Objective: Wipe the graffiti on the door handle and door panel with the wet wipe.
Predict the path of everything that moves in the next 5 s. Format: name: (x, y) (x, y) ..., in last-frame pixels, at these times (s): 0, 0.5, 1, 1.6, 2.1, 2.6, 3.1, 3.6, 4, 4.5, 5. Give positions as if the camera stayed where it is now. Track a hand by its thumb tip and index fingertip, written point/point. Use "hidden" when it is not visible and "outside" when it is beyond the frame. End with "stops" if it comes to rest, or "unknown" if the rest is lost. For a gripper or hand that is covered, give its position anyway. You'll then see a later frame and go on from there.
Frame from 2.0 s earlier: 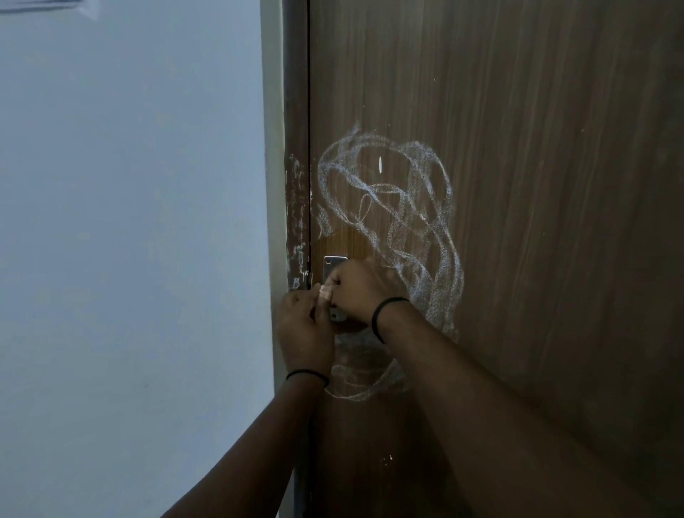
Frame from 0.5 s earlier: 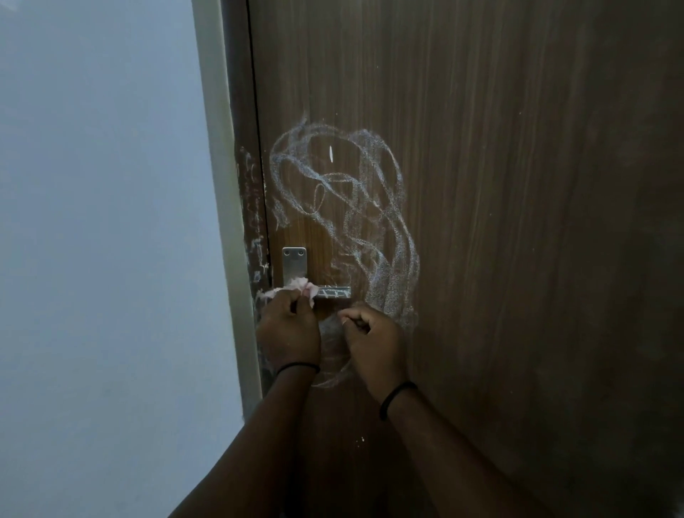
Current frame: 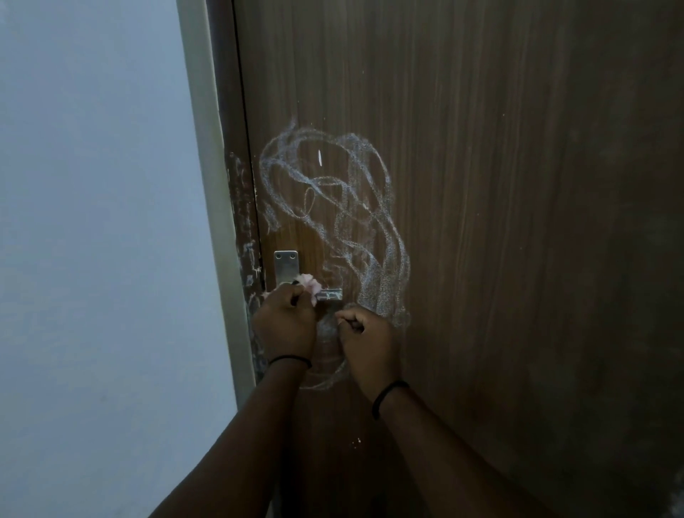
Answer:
crumpled pale pink wet wipe: (305, 285) (369, 301) (332, 286) (283, 302) (289, 304) (310, 302) (294, 303) (314, 301) (330, 283) (325, 283) (319, 286)
left hand: (310, 286)/(312, 298) (366, 302)/(369, 306) (271, 283)/(271, 278) (271, 298)/(276, 287) (278, 292)/(283, 298) (278, 290)/(275, 294) (267, 291)/(273, 294) (274, 291)/(274, 295) stops
right hand: (341, 319)/(334, 313) (377, 308)/(368, 297) (345, 286)/(330, 277) (287, 297)/(278, 303) (296, 295)/(287, 301) (316, 295)/(307, 288) (291, 288)/(292, 280) (321, 290)/(319, 288) (335, 283)/(324, 284) (330, 279)/(317, 286) (322, 286)/(311, 290)

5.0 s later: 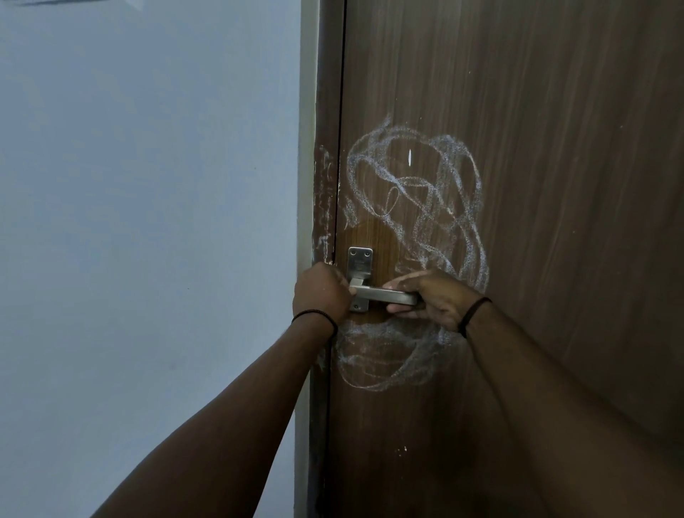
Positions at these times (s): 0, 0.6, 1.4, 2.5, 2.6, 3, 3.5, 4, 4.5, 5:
crumpled pale pink wet wipe: (393, 287) (410, 307) (346, 289) (347, 280) (349, 283) (350, 288) (352, 294) (352, 295) (345, 292) (345, 264)
left hand: (353, 286)/(349, 291) (352, 287)/(351, 296) (343, 282)/(350, 288) (347, 275)/(347, 274) (349, 278)/(350, 278) (345, 281)/(348, 276) (345, 283)/(350, 280) (342, 285)/(347, 281) (341, 285)/(341, 274) (342, 255)/(350, 260)
right hand: (396, 287)/(384, 290) (402, 310)/(405, 298) (353, 286)/(350, 307) (369, 283)/(369, 289) (370, 283)/(371, 289) (369, 283)/(370, 289) (367, 283)/(367, 287) (368, 282)/(370, 287) stops

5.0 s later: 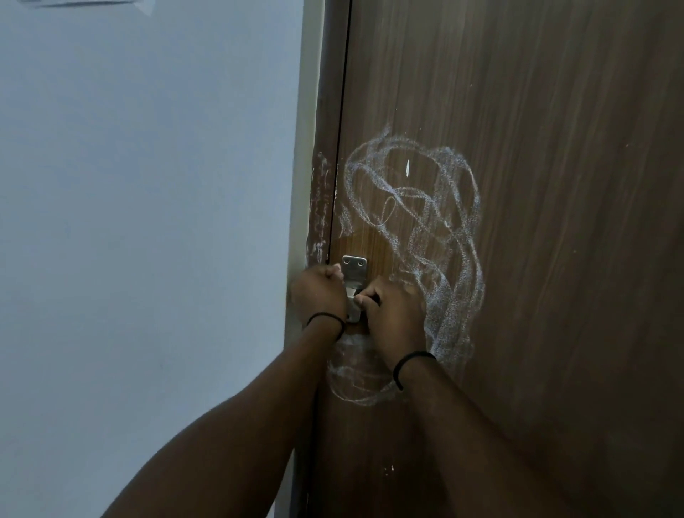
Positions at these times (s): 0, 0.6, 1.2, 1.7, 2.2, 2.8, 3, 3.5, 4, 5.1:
crumpled pale pink wet wipe: (339, 273) (346, 261) (330, 274) (355, 251) (365, 271) (411, 308) (357, 328) (349, 324) (338, 319) (333, 319)
left hand: (336, 264)/(344, 270) (347, 251)/(354, 254) (314, 271)/(329, 273) (309, 269)/(324, 261) (314, 268)/(332, 267) (319, 278)/(338, 284) (314, 280)/(333, 284) (308, 277)/(331, 286) (311, 276)/(333, 286) (333, 320)/(334, 315)
right hand: (358, 296)/(362, 304) (359, 290)/(363, 296) (337, 274)/(336, 284) (359, 253)/(354, 249) (366, 264)/(367, 275) (410, 310)/(409, 306) (360, 325)/(367, 324) (349, 321)/(357, 323) (333, 324)/(336, 317) (330, 327)/(332, 321)

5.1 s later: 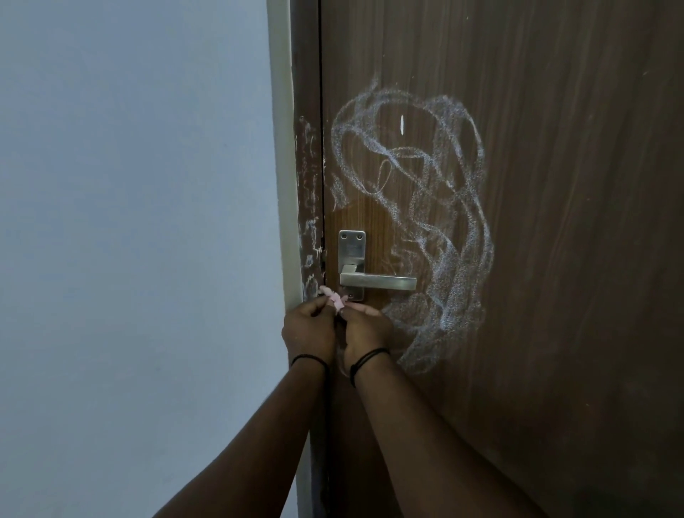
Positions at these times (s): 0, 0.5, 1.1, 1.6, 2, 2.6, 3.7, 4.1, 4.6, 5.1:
crumpled pale pink wet wipe: (335, 299) (336, 241) (367, 243) (370, 213) (337, 193) (330, 212) (373, 205) (383, 225) (393, 244) (401, 231)
left hand: (335, 300)/(335, 294) (328, 240)/(328, 232) (353, 241)/(360, 244) (409, 272)/(396, 275) (395, 273)/(389, 272) (398, 263)/(390, 273) (391, 280)/(384, 290) (387, 286)/(383, 290) (389, 291)/(384, 283) (389, 288)/(383, 293)
right hand: (333, 308)/(334, 301) (351, 318)/(335, 316) (375, 245)/(368, 232) (376, 215)/(370, 207) (340, 192)/(339, 192) (335, 214)/(338, 228) (379, 209)/(375, 214) (389, 232)/(387, 238) (395, 248)/(393, 253) (407, 240)/(404, 244)

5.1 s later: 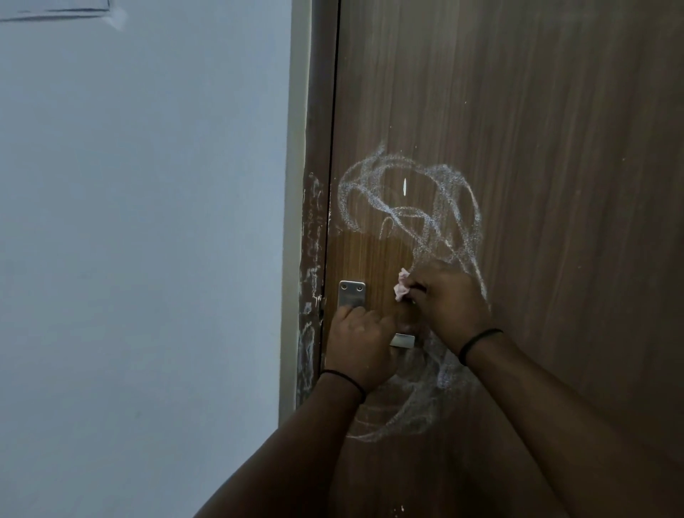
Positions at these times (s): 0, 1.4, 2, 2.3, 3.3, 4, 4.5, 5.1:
crumpled pale pink wet wipe: (402, 285) (379, 243) (351, 226) (353, 206) (345, 216) (338, 206) (365, 179) (372, 225)
left hand: (388, 342)/(382, 346) (398, 346)/(372, 341) (392, 344)/(374, 343) (391, 341)/(375, 341) (395, 336)/(375, 340) (396, 340)/(375, 344) (384, 341)/(367, 341) (397, 342)/(374, 341)
right hand: (408, 294)/(404, 299) (389, 248)/(387, 248) (358, 230)/(352, 233) (356, 212)/(357, 218) (350, 215)/(346, 228) (344, 207)/(339, 218) (370, 176)/(363, 190) (377, 222)/(371, 236)

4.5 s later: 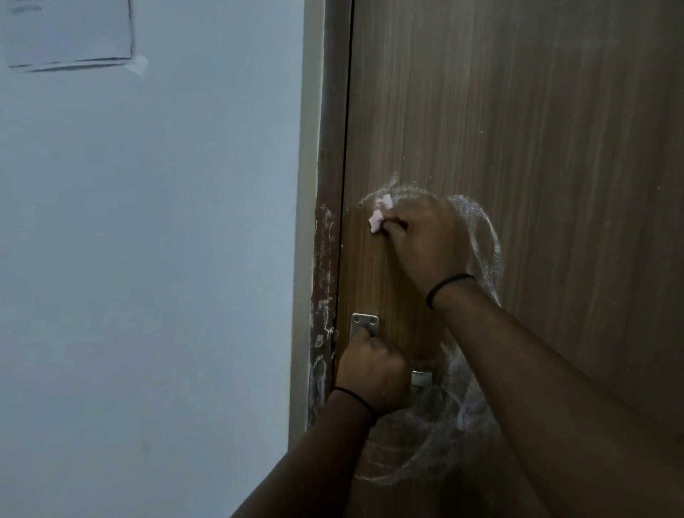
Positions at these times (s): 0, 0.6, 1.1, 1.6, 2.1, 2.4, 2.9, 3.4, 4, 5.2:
crumpled pale pink wet wipe: (381, 213) (389, 259) (406, 269) (433, 241) (397, 224) (409, 210) (376, 192) (370, 209) (425, 212) (468, 196)
left hand: (403, 381)/(385, 381) (417, 383)/(392, 380) (417, 379)/(392, 377) (419, 377)/(394, 377) (419, 380)/(392, 379) (416, 385)/(392, 381) (414, 384)/(389, 382) (408, 390)/(388, 385) (407, 383)/(385, 384) (415, 374)/(394, 373)
right hand: (386, 209)/(379, 223) (393, 257)/(388, 271) (410, 267)/(404, 276) (446, 240)/(436, 258) (404, 244)/(398, 228) (387, 258)/(403, 210) (353, 237)/(364, 192) (362, 250)/(362, 210) (404, 254)/(414, 213) (445, 234)/(456, 194)

